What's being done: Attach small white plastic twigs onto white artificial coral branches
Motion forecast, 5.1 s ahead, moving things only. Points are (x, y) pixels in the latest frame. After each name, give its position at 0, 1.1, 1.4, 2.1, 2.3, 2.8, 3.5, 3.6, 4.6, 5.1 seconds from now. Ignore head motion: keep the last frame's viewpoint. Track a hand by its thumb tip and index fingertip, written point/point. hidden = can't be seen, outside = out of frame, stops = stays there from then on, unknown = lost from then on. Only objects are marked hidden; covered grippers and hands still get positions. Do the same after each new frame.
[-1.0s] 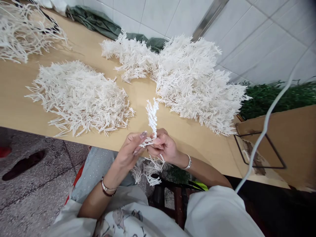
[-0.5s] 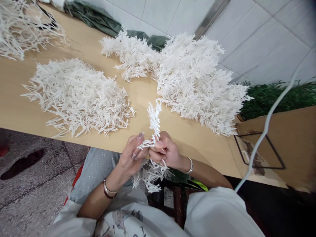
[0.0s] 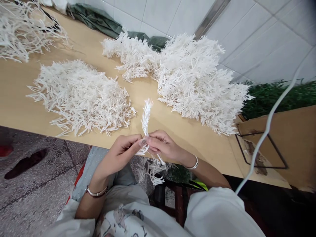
white artificial coral branch: (149, 142) (159, 140) (157, 135) (156, 136) (154, 138) (151, 140) (159, 142) (164, 142) (155, 141) (157, 140)
small white plastic twig: (144, 147) (145, 136) (143, 129) (142, 132) (143, 135) (143, 137) (131, 138) (116, 134) hidden hidden
left hand: (145, 141)/(138, 153) (132, 120)/(126, 139) (122, 108)/(115, 115) (139, 131)/(139, 132) (144, 135)/(136, 151) (144, 139)/(140, 153) (134, 131)/(126, 147) (121, 125)/(116, 144) (108, 92)/(109, 88) (129, 101)/(139, 101)
right hand: (143, 139)/(155, 150) (157, 127)/(163, 143) (153, 122)/(158, 138) (152, 124)/(157, 138) (151, 127)/(155, 142) (142, 143)/(146, 150) (155, 138)/(167, 148) (162, 139)/(173, 147) (181, 104)/(156, 116) (164, 126)/(144, 147)

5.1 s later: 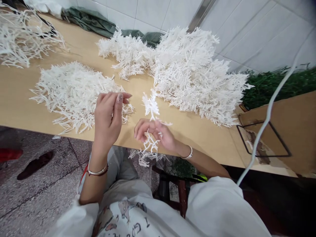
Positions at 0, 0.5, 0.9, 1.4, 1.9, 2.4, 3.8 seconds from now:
white artificial coral branch: (151, 132) (143, 134) (141, 137) (143, 139) (144, 143) (145, 143) (134, 145)
left hand: (121, 96)/(133, 97) (142, 126)/(140, 123) (138, 126)/(132, 131) (128, 122)/(132, 116) (133, 132)/(135, 116) (142, 145)/(135, 131) (130, 125)/(130, 135)
right hand: (156, 118)/(139, 139) (132, 142)/(141, 148) (145, 122)/(144, 118) (141, 121)/(143, 130) (141, 123)/(145, 136) (138, 123)/(147, 136) (136, 129)/(134, 124)

